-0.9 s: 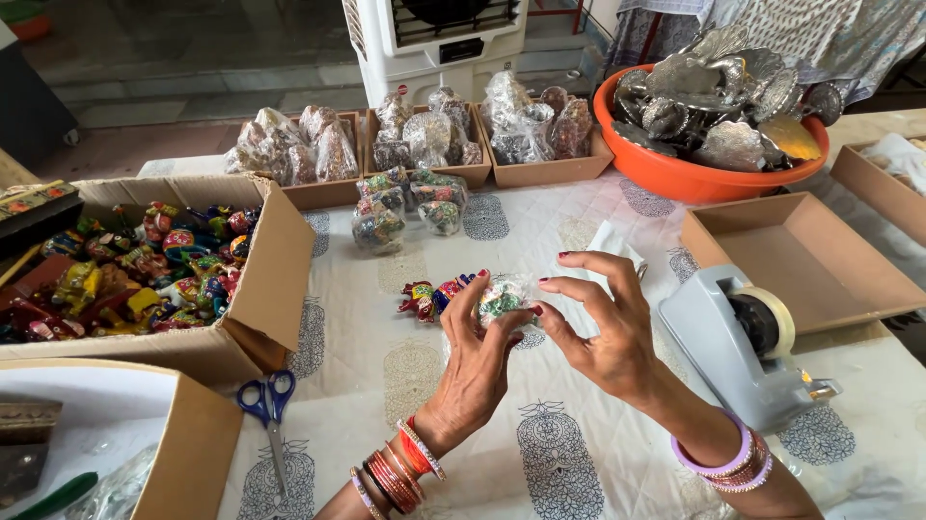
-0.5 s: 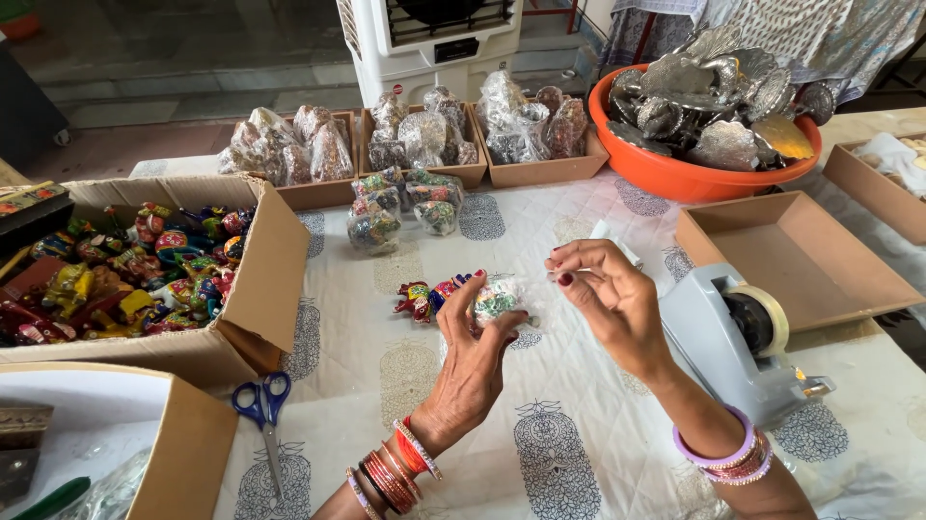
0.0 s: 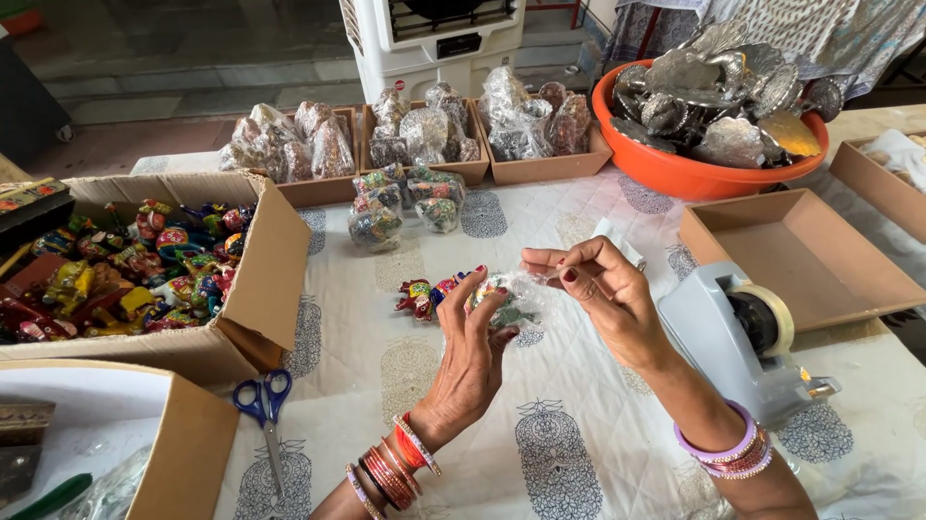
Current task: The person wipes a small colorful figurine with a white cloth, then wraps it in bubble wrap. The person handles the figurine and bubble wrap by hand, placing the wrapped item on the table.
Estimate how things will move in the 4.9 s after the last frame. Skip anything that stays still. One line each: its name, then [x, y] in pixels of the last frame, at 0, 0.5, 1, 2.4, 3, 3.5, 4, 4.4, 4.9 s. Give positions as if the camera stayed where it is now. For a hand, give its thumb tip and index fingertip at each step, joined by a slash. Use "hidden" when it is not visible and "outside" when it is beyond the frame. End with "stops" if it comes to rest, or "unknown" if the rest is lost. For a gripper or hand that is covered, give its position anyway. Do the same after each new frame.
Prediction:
colorful figurine in clear plastic wrap: [505, 300] [496, 296] [493, 293] [496, 295] [495, 291] [491, 289] [496, 291] [484, 289] [487, 286]
left hand: [510, 330]/[499, 291] [508, 330]/[525, 294] [488, 330]/[524, 293] [520, 330]/[481, 292] [518, 328]/[488, 291] [488, 333]/[522, 308] [503, 336]/[535, 335] [501, 329]/[513, 324] [505, 329]/[504, 312]
right hand: [571, 272]/[563, 267] [571, 273]/[567, 267] [564, 290]/[564, 285] [535, 322]/[536, 313] [543, 304]/[539, 292] [552, 293]/[548, 286] [559, 282]/[554, 278] [537, 294]/[534, 284] [517, 305]/[512, 292]

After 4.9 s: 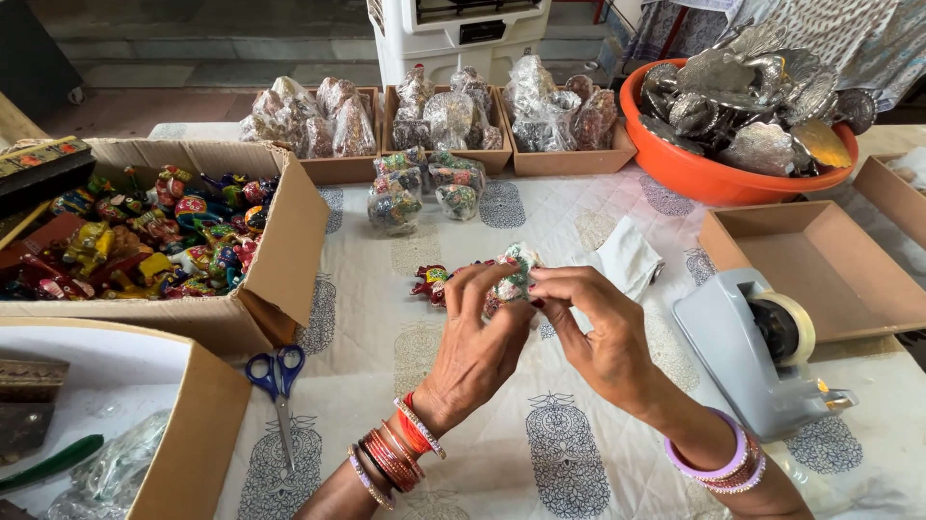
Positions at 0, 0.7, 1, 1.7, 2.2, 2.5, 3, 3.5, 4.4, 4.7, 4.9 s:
left hand: [524, 323]/[526, 306] [519, 315]/[492, 289] [533, 320]/[495, 290] [529, 321]/[520, 304] [529, 317]/[514, 301] [523, 322]/[523, 303] [523, 319]/[523, 302] [523, 319]/[524, 299] [531, 313]/[491, 286] [521, 304]/[465, 256] [527, 306]/[466, 257]
right hand: [540, 300]/[538, 286] [517, 353]/[514, 303] [577, 309]/[568, 268] [562, 278]/[567, 266] [540, 291]/[560, 274] [541, 284]/[580, 258] [574, 267]/[570, 258] [553, 277]/[556, 266] [610, 285]/[598, 254] [552, 330]/[570, 284] [542, 311]/[555, 278]

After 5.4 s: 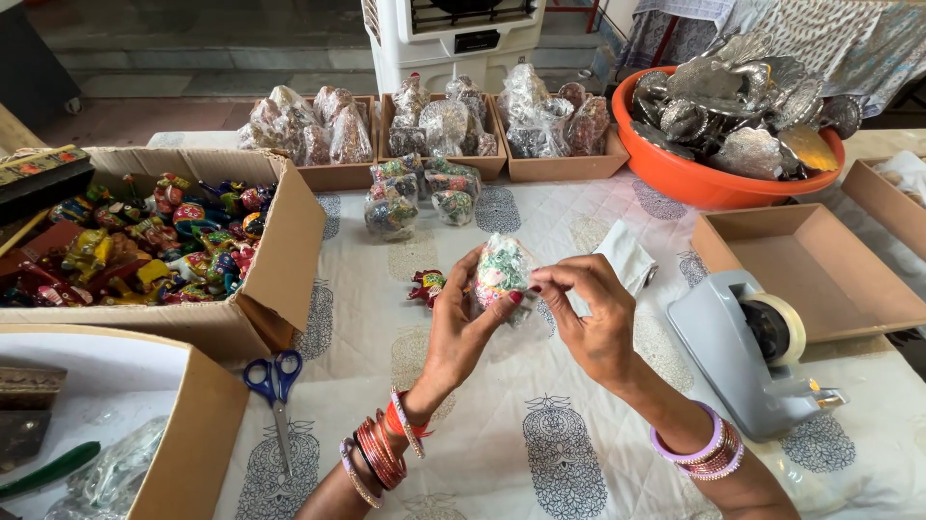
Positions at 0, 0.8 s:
left hand: [514, 300]/[483, 246] [492, 290]/[483, 251]

